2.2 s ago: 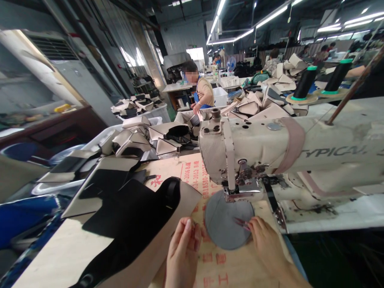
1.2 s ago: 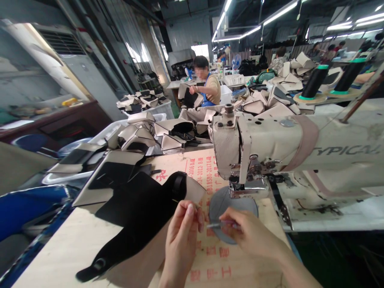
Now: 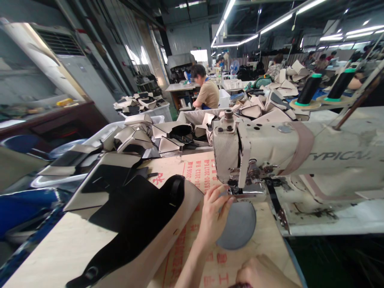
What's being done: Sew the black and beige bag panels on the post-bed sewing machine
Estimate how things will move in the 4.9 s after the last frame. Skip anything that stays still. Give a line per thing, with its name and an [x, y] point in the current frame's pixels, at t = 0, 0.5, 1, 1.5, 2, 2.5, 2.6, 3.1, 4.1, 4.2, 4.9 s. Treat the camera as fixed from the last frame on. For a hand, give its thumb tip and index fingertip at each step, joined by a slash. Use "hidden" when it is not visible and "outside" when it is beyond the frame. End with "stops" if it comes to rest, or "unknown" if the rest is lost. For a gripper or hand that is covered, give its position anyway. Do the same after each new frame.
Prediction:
pink thread snips: [261, 205] [263, 193] [250, 196] [317, 233] [247, 194] [243, 188] [251, 193] [262, 225] [268, 223] stops
black and beige bag panel assembly: [146, 232] [146, 232] [146, 232] [146, 232] [146, 232] [146, 232] [146, 232] [152, 233] [172, 287] [175, 280] [215, 273]
left hand: [230, 200]/[236, 199] [224, 195]/[226, 196] [223, 190]/[226, 190] [212, 202]/[214, 193] [221, 188]/[223, 191] [214, 204]/[213, 198] [204, 223]/[204, 217] [153, 264]/[154, 268] [213, 253]/[220, 279] [214, 256]/[223, 277] [206, 244]/[216, 228]
right hand: outside [258, 199]/[262, 188] [246, 197]/[250, 186] [303, 234]/[298, 220] [241, 198]/[245, 190] [241, 189]/[247, 184] [250, 203]/[252, 197] [261, 240]/[263, 224] outside outside/[243, 287] [245, 241]/[240, 238]

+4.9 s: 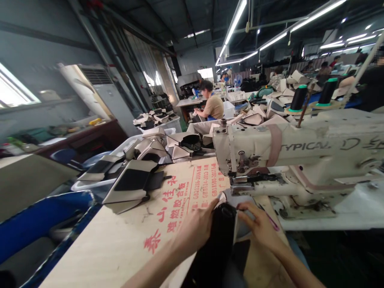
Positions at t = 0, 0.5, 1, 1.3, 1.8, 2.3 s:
black and beige bag panel assembly: [219, 244] [230, 249] [230, 251] [228, 250] [229, 246] [230, 247]
left hand: [211, 217]/[219, 208] [217, 221]/[223, 211] [225, 220]/[225, 211] [220, 219]/[225, 212] [219, 216]/[226, 209] [221, 215]/[231, 212]
right hand: [241, 217]/[238, 216] [241, 219]/[232, 208] [239, 221]/[228, 211] [237, 215]/[229, 211] [234, 216]/[229, 216] [236, 214]/[233, 214]

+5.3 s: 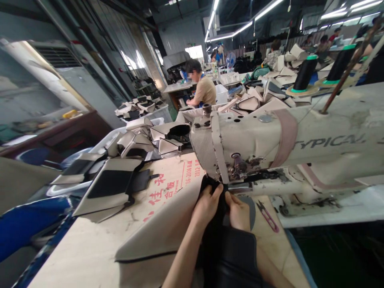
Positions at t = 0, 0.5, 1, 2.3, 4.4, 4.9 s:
black and beige bag panel assembly: [201, 238] [201, 241] [200, 241] [198, 247] [201, 235] [207, 235]
left hand: [221, 185]/[220, 191] [221, 187]/[221, 190] [222, 185]/[219, 195] [221, 188]/[218, 197] [219, 182]/[220, 184] [215, 195]/[215, 173]

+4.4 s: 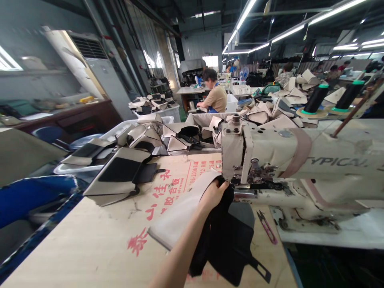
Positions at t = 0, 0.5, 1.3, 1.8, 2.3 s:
black and beige bag panel assembly: [207, 228] [214, 228] [189, 265] [187, 268] [179, 285]
left hand: [229, 183]/[228, 185] [225, 193]/[225, 174] [186, 243]/[180, 237] [188, 244]/[180, 239] [178, 262]/[169, 259]

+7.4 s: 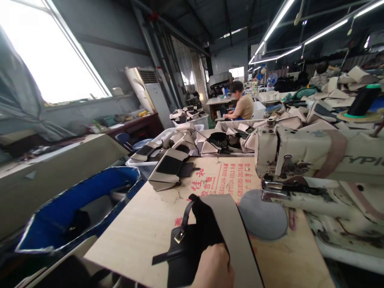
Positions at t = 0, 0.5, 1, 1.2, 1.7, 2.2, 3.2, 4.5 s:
black and beige bag panel assembly: hidden [217, 211] [228, 224] [234, 235] [238, 230] [252, 225] [257, 247] [240, 226]

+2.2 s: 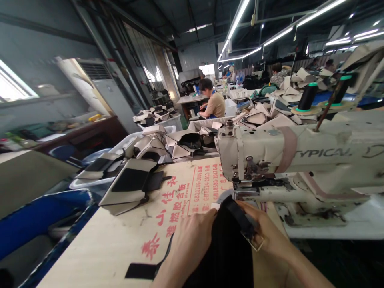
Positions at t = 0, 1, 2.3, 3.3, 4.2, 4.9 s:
black and beige bag panel assembly: [223, 250] [230, 276] [210, 254] [212, 258] [226, 254] [223, 253]
left hand: [212, 220]/[217, 218] [236, 237]/[234, 224] [245, 245]/[241, 229] [241, 211]/[231, 224] [232, 215]/[240, 213] [231, 218]/[238, 214]
right hand: [249, 230]/[236, 204] [243, 225]/[234, 219] [246, 238]/[242, 230] [244, 225]/[242, 219] [245, 213]/[240, 213] [246, 213]/[241, 216]

